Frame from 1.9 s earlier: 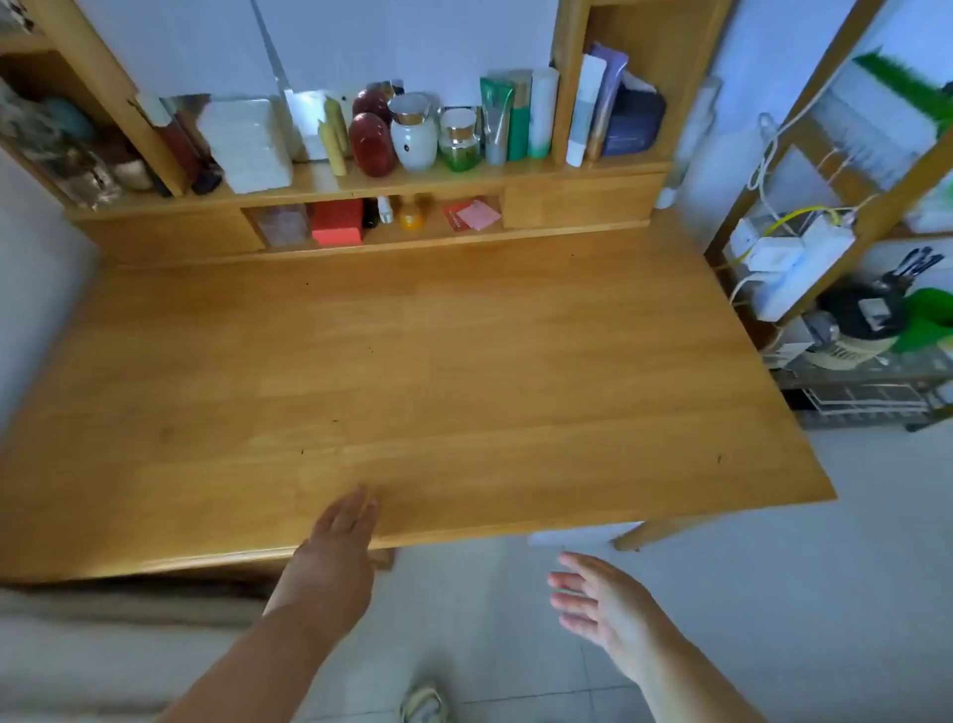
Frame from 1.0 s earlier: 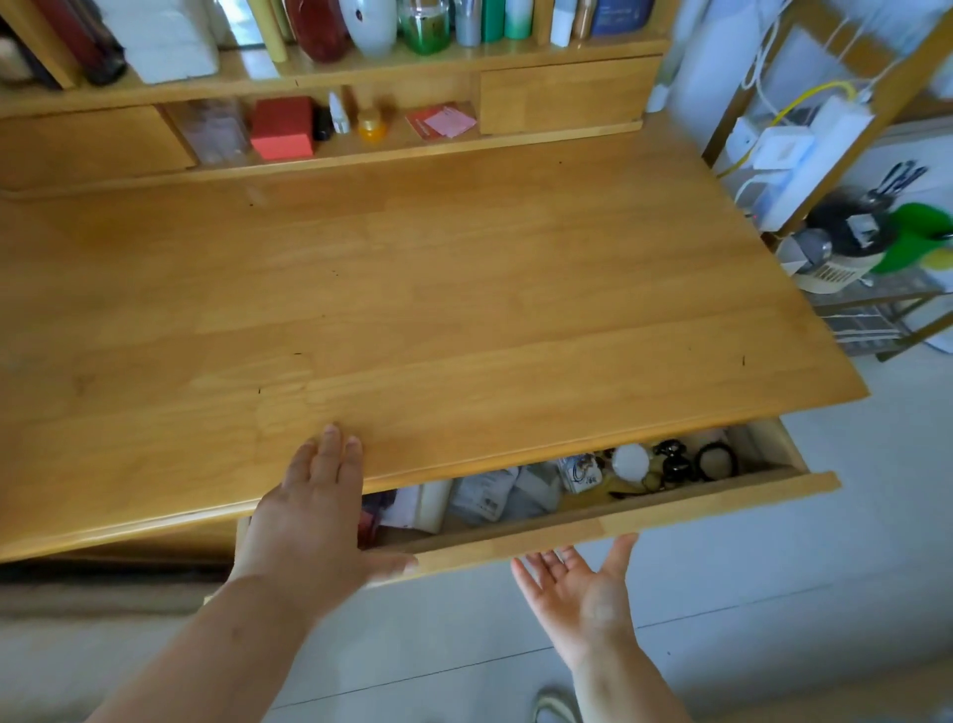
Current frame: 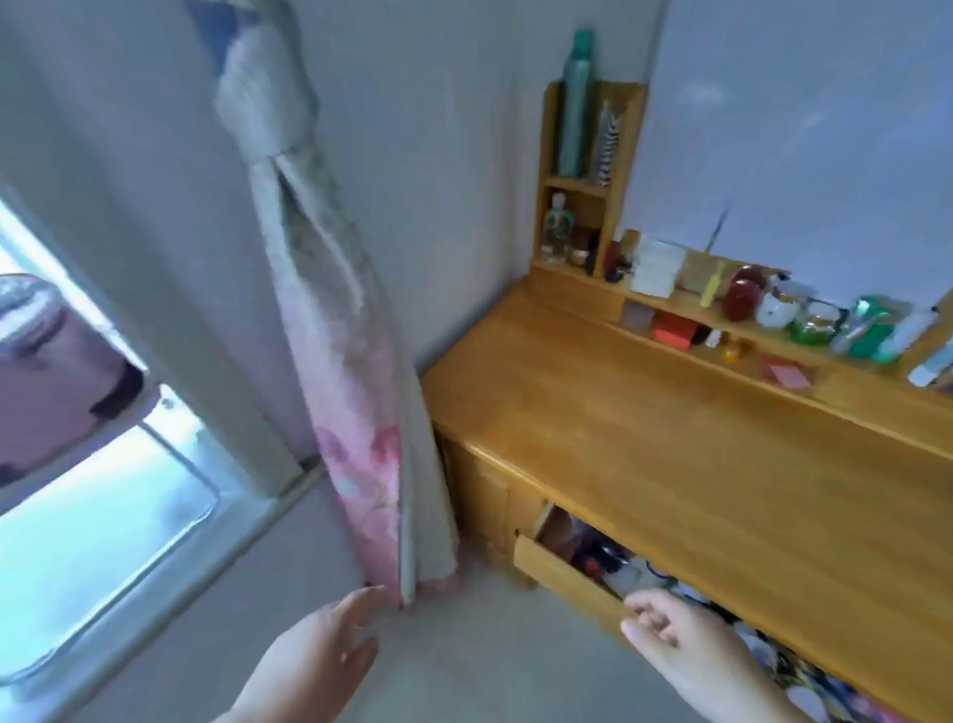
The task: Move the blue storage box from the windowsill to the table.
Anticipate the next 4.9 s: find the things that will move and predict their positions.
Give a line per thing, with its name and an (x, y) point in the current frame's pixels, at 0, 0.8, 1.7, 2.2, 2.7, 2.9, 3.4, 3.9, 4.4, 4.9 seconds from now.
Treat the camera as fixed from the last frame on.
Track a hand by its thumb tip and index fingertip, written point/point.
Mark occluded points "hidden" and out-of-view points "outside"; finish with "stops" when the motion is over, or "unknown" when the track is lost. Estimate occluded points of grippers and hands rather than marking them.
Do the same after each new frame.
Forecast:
blue divided storage box: hidden outside outside outside outside outside outside outside outside (719, 605)
right hand: (622, 620)/(622, 603) outside outside outside outside outside unknown

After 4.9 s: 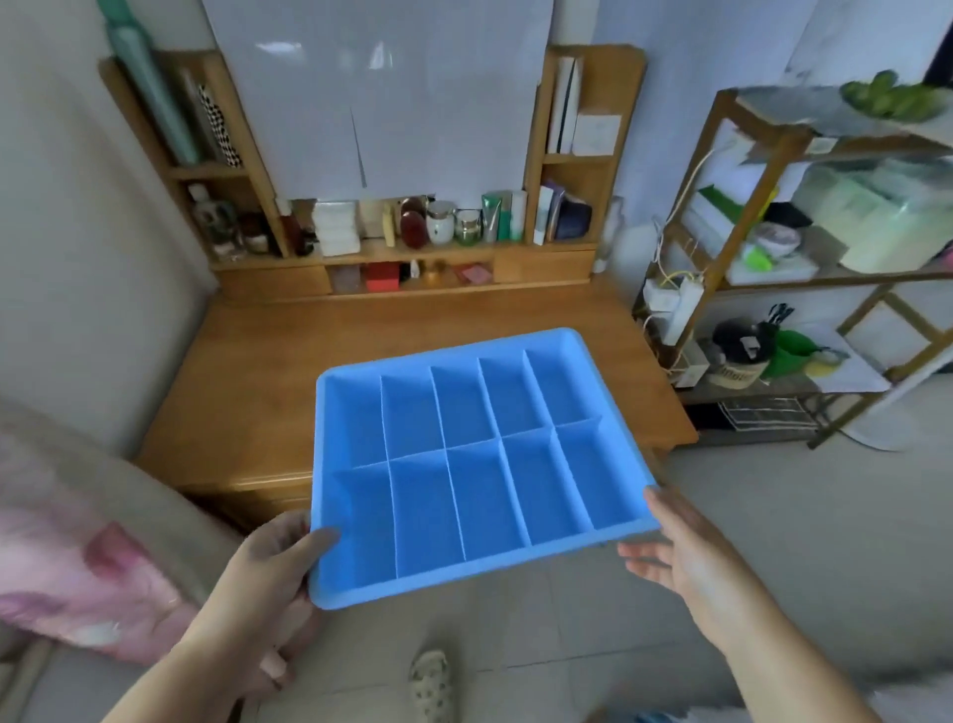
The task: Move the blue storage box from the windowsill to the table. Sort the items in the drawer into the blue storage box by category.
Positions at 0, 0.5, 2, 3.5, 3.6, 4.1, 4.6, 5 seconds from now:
blue divided storage box: (474, 459) (534, 347) (554, 344) stops
wooden drawer: (618, 566) (618, 566) (496, 465) (624, 557) (601, 547) (588, 483) stops
left hand: (335, 530)/(348, 526) (442, 375)/(442, 369) (446, 501)/(446, 490) (509, 631)/(504, 602) (526, 626)/(513, 601) (544, 539)/(547, 535) (567, 528)/(549, 503) (559, 500)/(550, 499)
right hand: (642, 489)/(630, 480) (642, 380)/(635, 370) (632, 477)/(619, 461) (704, 622)/(668, 600) (668, 591)/(647, 576) (600, 502)/(586, 463) (612, 520)/(582, 478) (611, 482)/(599, 478)

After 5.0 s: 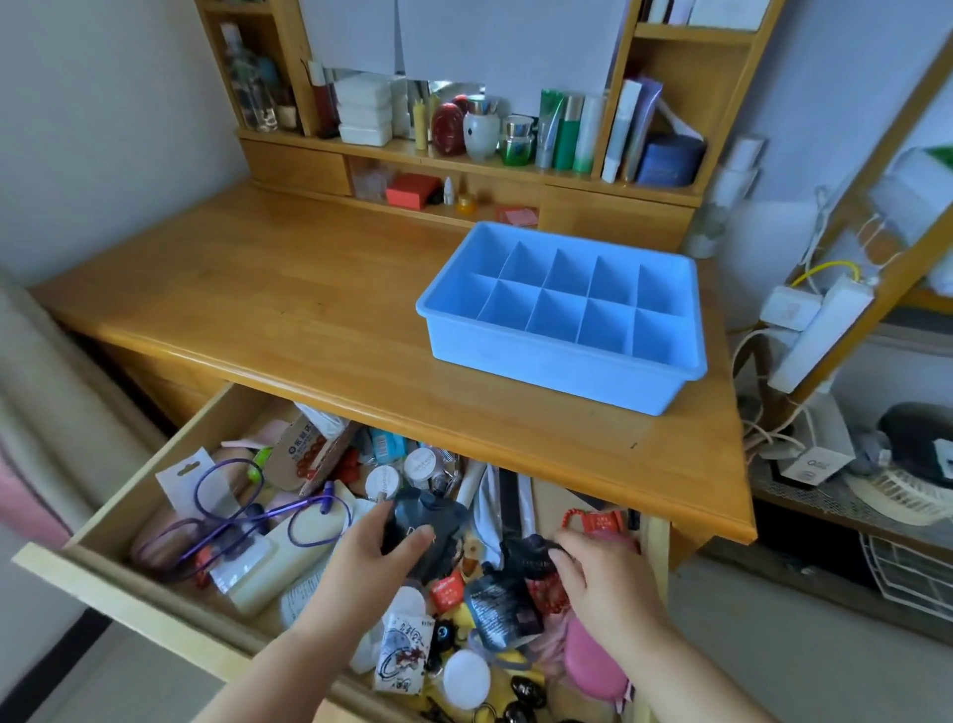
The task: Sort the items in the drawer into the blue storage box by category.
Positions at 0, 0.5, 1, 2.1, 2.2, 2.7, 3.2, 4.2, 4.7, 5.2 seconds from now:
dark spouted pouch: (427, 529) (492, 337) (498, 372) hidden hidden (682, 411) (674, 404) hidden hidden hidden
dark spouted pouch: (529, 556) (620, 400) (765, 357) (711, 382) (711, 384) (709, 395) (706, 409) hidden hidden hidden
dark spouted pouch: (502, 608) (502, 608) (502, 608) (502, 608) (502, 608) (502, 608) (502, 608) (674, 417) (675, 395) (669, 394)
left hand: (430, 523)/(422, 516) (485, 333)/(471, 338) (497, 365)/(498, 365) (680, 396)/(662, 372) (681, 398)/(666, 373) (667, 393)/(669, 401) (476, 537)/(497, 542) (565, 465)/(573, 414) (522, 434)/(523, 376) (493, 428)/(505, 372)
right hand: (550, 542)/(537, 529) (651, 375)/(639, 357) (782, 327)/(766, 335) (700, 375)/(692, 353) (705, 372)/(696, 349) (709, 369)/(695, 351) (657, 521)/(655, 525) (681, 428)/(685, 398) (684, 376)/(673, 360) (662, 377)/(664, 383)

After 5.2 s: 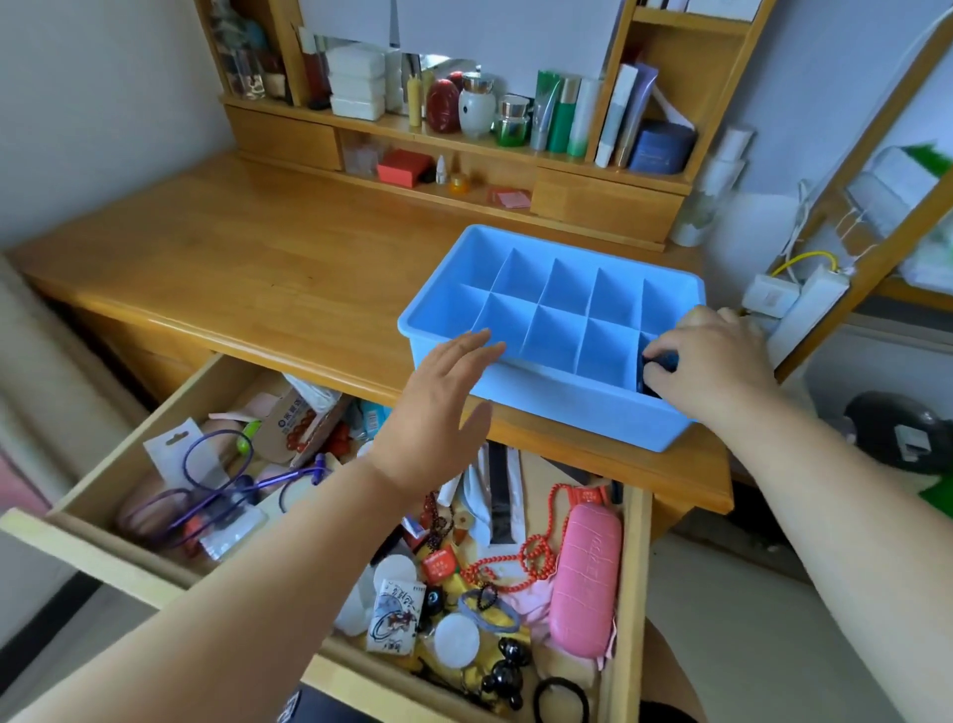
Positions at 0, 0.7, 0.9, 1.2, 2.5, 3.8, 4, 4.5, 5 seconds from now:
white spouted pouch: (354, 604) (354, 604) (354, 604) hidden (525, 494) (611, 387) (623, 372) stops
white spouted pouch: (360, 499) (360, 499) (360, 499) (360, 499) (359, 497) (549, 347) (604, 302) (593, 349) (589, 356)
white pouch with printed text: (306, 564) (306, 564) (306, 564) (306, 564) (306, 564) (306, 564) (306, 564) (306, 564) (334, 561)
left hand: (487, 401)/(500, 347) (421, 576)/(428, 569) (367, 549)/(363, 525) (373, 615)/(379, 536) (356, 475)/(366, 483) (564, 274)/(562, 290) (543, 265)/(542, 250) (365, 470)/(381, 468) (305, 561)/(316, 542)
right hand: (649, 356)/(651, 363) (463, 598)/(482, 602) (416, 588)/(401, 561) (429, 605)/(448, 601) (519, 504)/(516, 487) (563, 316)/(565, 332) (640, 293)/(637, 312) (597, 344)/(612, 359) (614, 352)/(581, 351)

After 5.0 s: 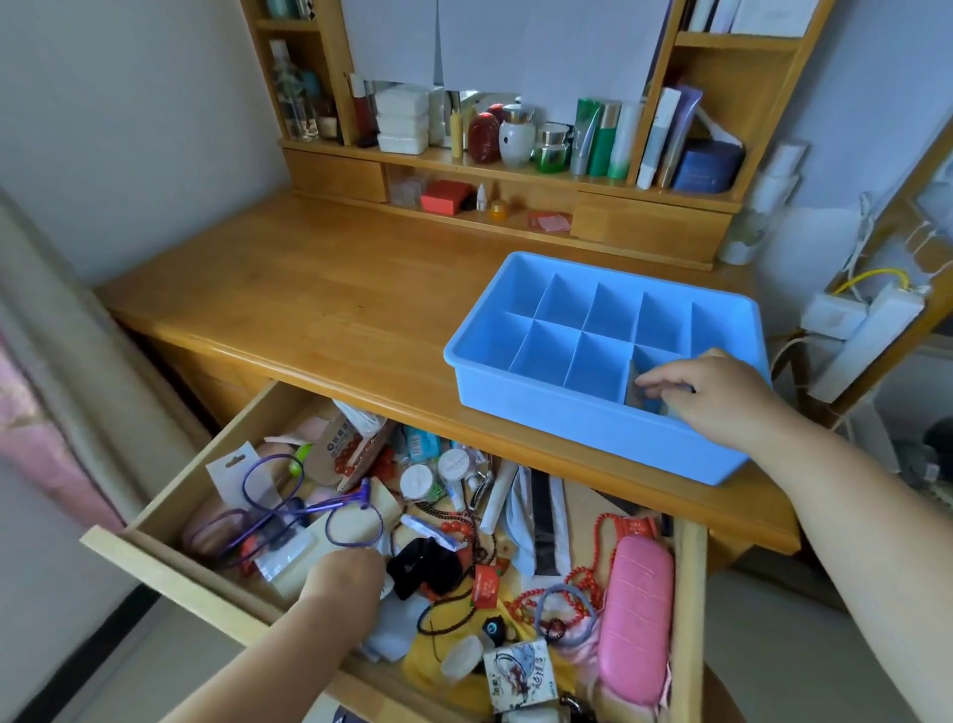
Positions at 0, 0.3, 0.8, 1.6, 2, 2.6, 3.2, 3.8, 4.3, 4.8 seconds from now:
white pouch with printed text: (381, 586) (365, 515) (669, 374) (660, 371) (654, 379) stops
small pale lilac tube: (430, 532) (430, 532) (430, 532) (430, 532) (435, 538) (412, 509) (554, 298) (591, 386) stops
white tube with green band: (497, 496) (497, 496) (497, 496) (497, 496) (497, 496) (504, 487) (675, 384) (663, 353) (628, 373) (601, 389)
left hand: (353, 584)/(364, 566) (369, 513)/(374, 493) (659, 337)/(683, 360) (486, 397)/(490, 358) (421, 539)/(437, 514) (419, 504)/(403, 528) (550, 319)/(565, 317) (578, 336)/(561, 352) (415, 519)/(415, 529) (430, 539)/(464, 483)
right hand: (664, 380)/(629, 379) (694, 369)/(655, 351) (705, 352)/(686, 349) (630, 383)/(646, 404) (563, 594)/(538, 568) (474, 538)/(486, 534) (709, 366)/(707, 371) (675, 345)/(675, 334) (572, 380)/(578, 375) (525, 562)/(504, 532)

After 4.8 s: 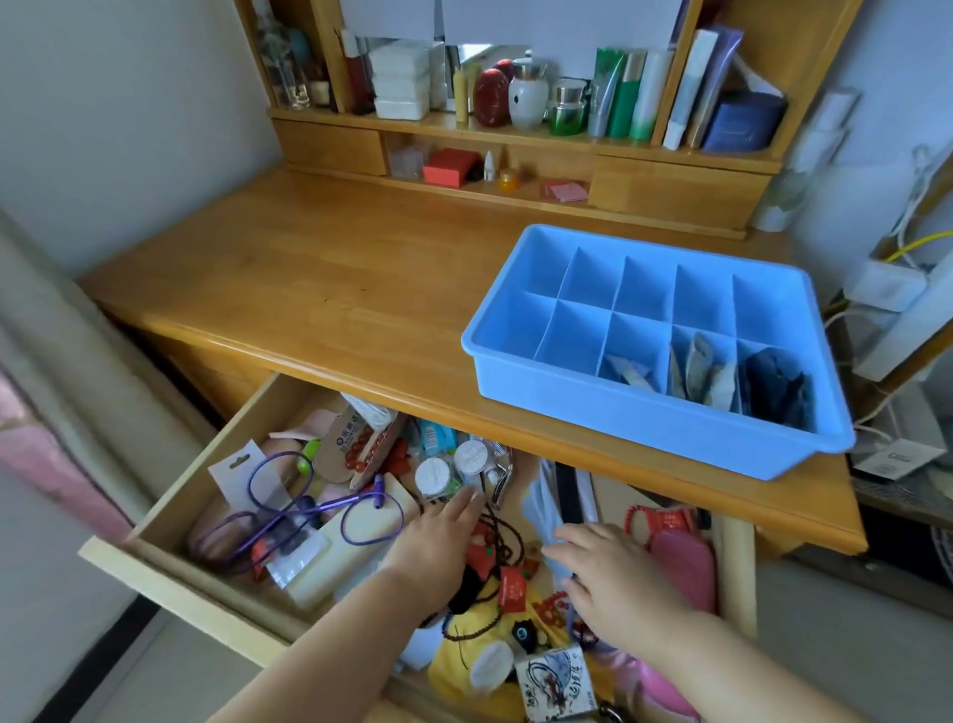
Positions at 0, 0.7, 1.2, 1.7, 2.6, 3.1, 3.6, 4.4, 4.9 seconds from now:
white tube with blue print: hidden (508, 543) (609, 424) (529, 575) (670, 388) (622, 361) (632, 374) stops
small green bottle: hidden (444, 495) (444, 495) (444, 495) (452, 513) (464, 479) (680, 343) (654, 324) (641, 316)
small white and blue tube: hidden hidden (474, 451) (474, 451) (474, 451) (474, 451) (474, 451) (467, 462) (463, 468)
left hand: (449, 538)/(483, 478) (512, 546)/(516, 530) (458, 525)/(467, 483) (437, 520)/(454, 509) (432, 487)/(454, 470) (479, 498)/(455, 497) (523, 487)/(521, 488) (461, 450)/(466, 438) (463, 458)/(447, 438)
right hand: (554, 564)/(530, 531) (523, 539)/(509, 511) (659, 390)/(624, 378) (541, 561)/(526, 553) (676, 402)/(654, 381) (615, 326)/(627, 328) (667, 347)/(684, 351) (620, 336)/(637, 336) (645, 322)/(626, 309)

